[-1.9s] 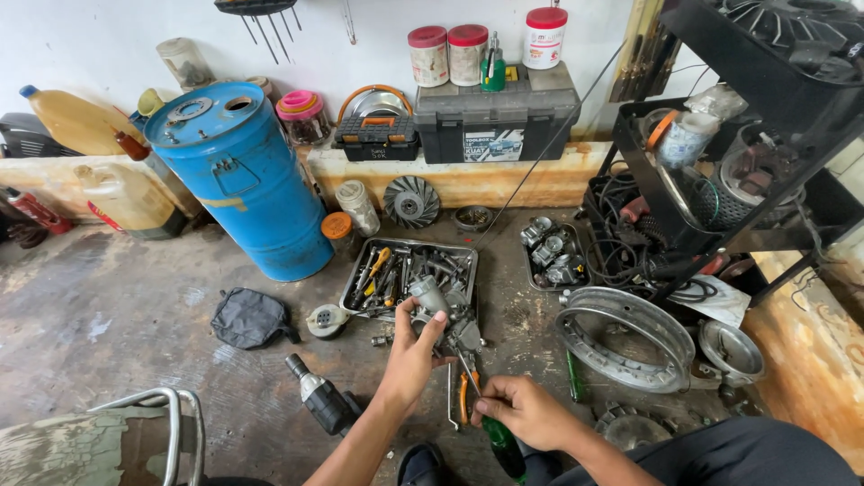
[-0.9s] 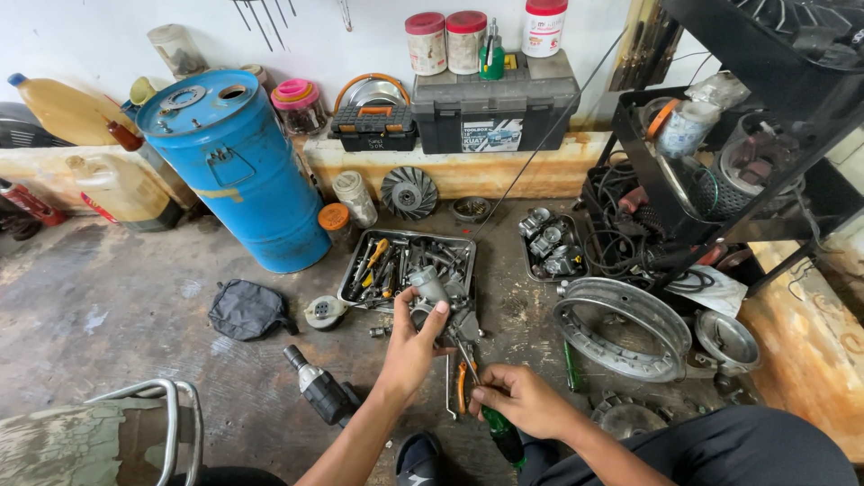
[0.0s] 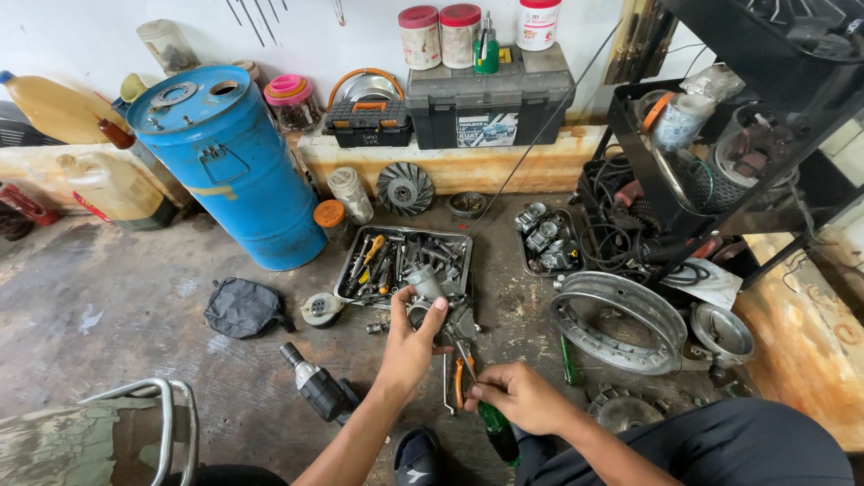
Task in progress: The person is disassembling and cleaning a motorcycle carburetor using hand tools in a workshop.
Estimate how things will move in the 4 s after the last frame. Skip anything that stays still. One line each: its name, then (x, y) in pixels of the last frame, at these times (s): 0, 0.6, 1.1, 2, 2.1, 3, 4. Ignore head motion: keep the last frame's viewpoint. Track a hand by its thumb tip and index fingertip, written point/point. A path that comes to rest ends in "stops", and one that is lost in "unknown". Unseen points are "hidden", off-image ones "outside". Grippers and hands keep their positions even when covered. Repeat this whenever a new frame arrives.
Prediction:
grey metal carburetor: (441, 302) (438, 302) (434, 316) (438, 312) (437, 311) (432, 313) (416, 302)
screwdriver with green and black handle: (490, 413) (491, 408) (495, 381) (501, 380) (501, 379) (507, 388) (518, 372)
left hand: (442, 304)/(424, 288) (441, 304)/(421, 291) (443, 308)/(407, 286) (431, 301)/(418, 286) (431, 299)/(415, 285) (426, 298)/(401, 288) (404, 277)/(402, 280)
right hand: (476, 392)/(469, 405) (476, 386)/(478, 403) (479, 368)/(470, 325) (482, 368)/(473, 329) (483, 368)/(470, 329) (481, 369)/(469, 332) (499, 348)/(489, 309)

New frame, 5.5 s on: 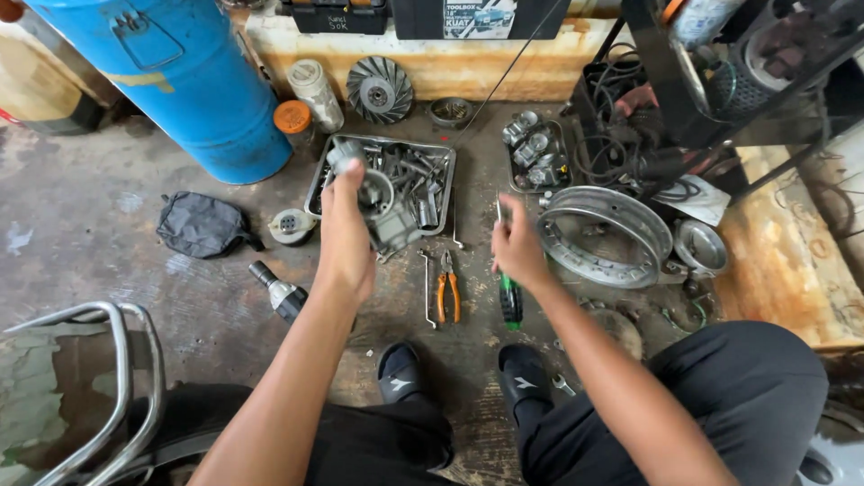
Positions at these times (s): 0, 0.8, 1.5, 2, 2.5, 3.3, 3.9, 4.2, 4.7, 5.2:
grey metal carburetor: (377, 200) (425, 222) (431, 220) (428, 221) (389, 200) (321, 208) (278, 227) (280, 210) (279, 210) (283, 218)
screwdriver with green and black handle: (508, 277) hidden hidden hidden hidden hidden hidden (518, 329) stops
left hand: (351, 158)/(355, 174) (425, 186)/(407, 207) (435, 186)/(417, 206) (433, 186)/(415, 210) (395, 149)/(382, 177) (299, 182)/(315, 194) (242, 206)/(265, 211) (245, 191)/(271, 200) (245, 191)/(273, 195) (252, 198)/(277, 209)
right hand: (498, 223)/(499, 197) (499, 287)/(490, 269) (494, 274)/(496, 271) (492, 278)/(495, 274) (499, 268)/(502, 273) (470, 234)/(464, 239) (436, 199)/(430, 172) (435, 201)/(435, 199) (435, 213)/(441, 219) (392, 228)/(396, 226)

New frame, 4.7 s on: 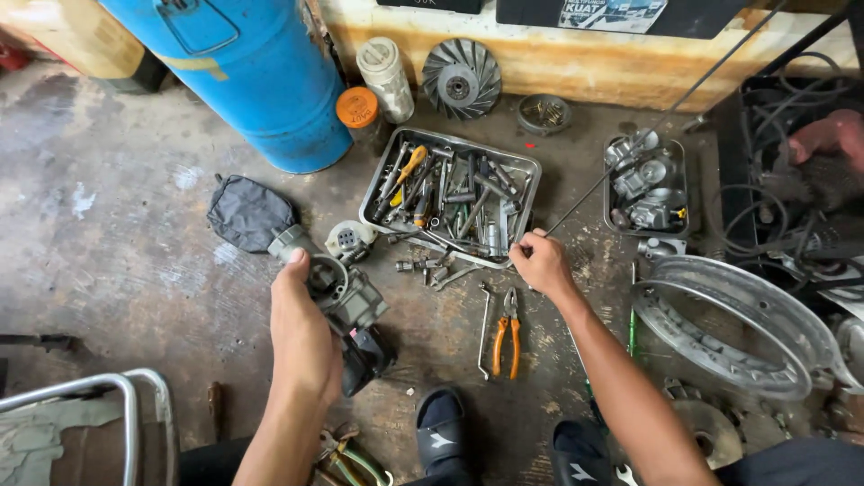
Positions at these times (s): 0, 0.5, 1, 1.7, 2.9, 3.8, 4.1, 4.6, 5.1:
grey metal carburetor: (332, 283) (337, 289) (361, 285) (344, 280) (327, 288) (395, 295) (420, 299) (427, 302) (426, 303)
round power socket with cord: (348, 240) (346, 240) (347, 241) (341, 240) (346, 243) (548, 241) (558, 246) (559, 272) (587, 254)
left hand: (291, 261)/(327, 257) (299, 265)/(330, 269) (336, 263)/(348, 264) (315, 255)/(333, 257) (294, 262)/(316, 266) (367, 269)/(376, 268) (398, 272)/(406, 271) (408, 273)/(415, 274) (405, 274)/(412, 275)
right hand: (517, 247)/(523, 255) (459, 246)/(464, 243) (451, 242)/(457, 239) (452, 223)/(451, 223) (385, 238)/(389, 240) (578, 229)/(573, 224) (590, 259)/(589, 255) (596, 282)/(602, 281) (574, 276)/(577, 267)

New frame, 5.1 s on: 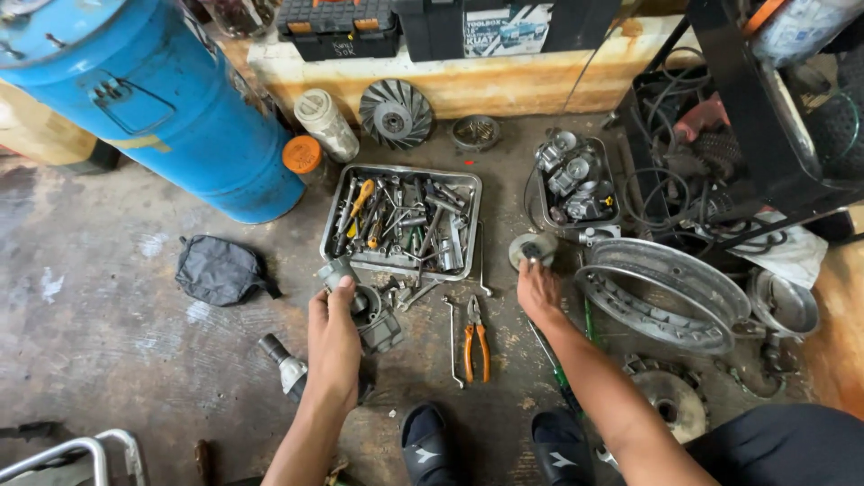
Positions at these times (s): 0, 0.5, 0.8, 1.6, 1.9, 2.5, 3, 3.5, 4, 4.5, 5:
grey metal carburetor: (366, 309) (364, 322) (381, 342) (419, 388) (416, 388) (400, 373) (380, 373) (362, 370) (402, 367) (426, 360) (444, 350)
screwdriver with green and black handle: (559, 374) (559, 374) (559, 374) (559, 374) (559, 374) (559, 374) (559, 374) (559, 374) (559, 374) (564, 363) (561, 311)
left hand: (340, 285)/(353, 288) (340, 290)/(349, 292) (337, 319)/(374, 305) (386, 375)/(399, 353) (374, 373)/(412, 356) (351, 369)/(391, 341) (334, 366)/(362, 338) (314, 365)/(323, 361) (361, 364)/(389, 343) (377, 364)/(403, 336) (402, 349)/(432, 329)
right hand: (526, 274)/(528, 265) (509, 260)/(504, 261) (530, 275)/(521, 255) (519, 378)/(510, 368) (511, 409)/(504, 388) (536, 328)/(534, 315) (515, 328)/(508, 326) (506, 364)/(500, 359) (507, 361)/(506, 352) (550, 364)/(563, 356) (555, 301)/(547, 287)

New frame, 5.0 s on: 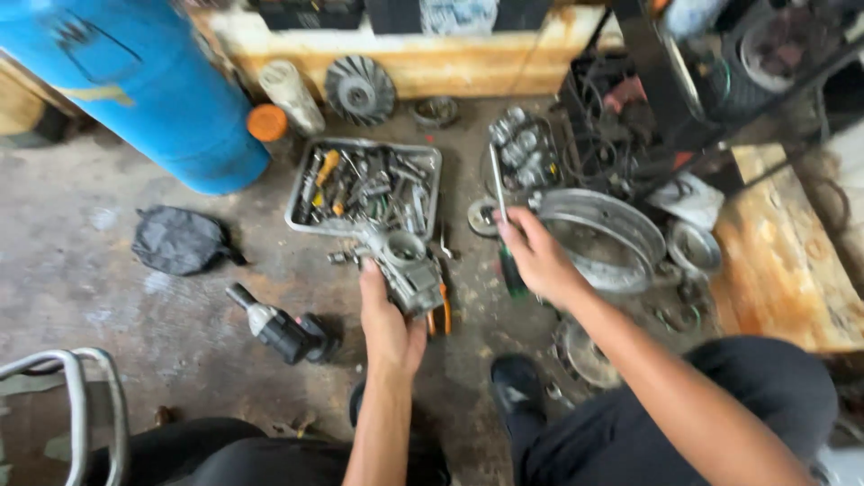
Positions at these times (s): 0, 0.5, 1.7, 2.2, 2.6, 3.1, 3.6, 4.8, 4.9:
grey metal carburetor: (404, 266) (376, 275) (375, 279) (374, 285) (365, 284) (368, 281) (372, 276) (379, 273) (380, 274)
screwdriver with green and black handle: (506, 236) (480, 332) (468, 350) (452, 351) (450, 339) (462, 331) (465, 323) stops
left hand: (366, 261)/(394, 250) (357, 284)/(356, 274) (359, 277)/(362, 270) (358, 284)/(370, 286) (351, 283)/(361, 286) (353, 280)/(347, 273) (362, 286)/(347, 269) (370, 282)/(353, 269) (373, 283)/(354, 271)
right hand: (501, 229)/(495, 220) (489, 332)/(470, 330) (471, 349)/(457, 353) (455, 357)/(440, 363) (448, 349)/(443, 333) (463, 347)/(454, 324) (468, 337)/(461, 319) (458, 326)/(455, 325) (458, 324)/(459, 326)

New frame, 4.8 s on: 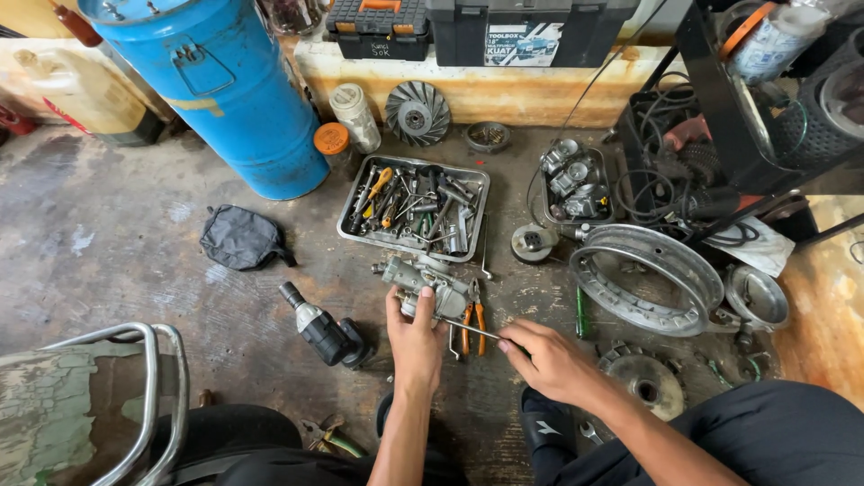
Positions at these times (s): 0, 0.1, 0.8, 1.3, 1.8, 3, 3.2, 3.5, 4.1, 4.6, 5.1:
grey metal carburetor: (431, 286) (432, 287) (438, 286) (439, 287) (436, 287) (437, 290) (437, 290) (437, 291) (443, 295) stops
left hand: (423, 295)/(406, 280) (426, 295)/(407, 282) (434, 295)/(413, 280) (437, 296)/(415, 281) (435, 296)/(415, 282) (437, 298)/(421, 282) (437, 298)/(423, 283) (437, 299)/(423, 285) (443, 301)/(428, 292) stops
right hand: (504, 346)/(501, 345) (504, 345)/(504, 346) (502, 350)/(508, 347) (508, 348)/(515, 342) (505, 349)/(511, 349) (504, 352)/(515, 349) (504, 351)/(503, 343) (504, 353)/(518, 350) (502, 349)/(504, 328) (500, 350)/(470, 324) (502, 346)/(471, 325)

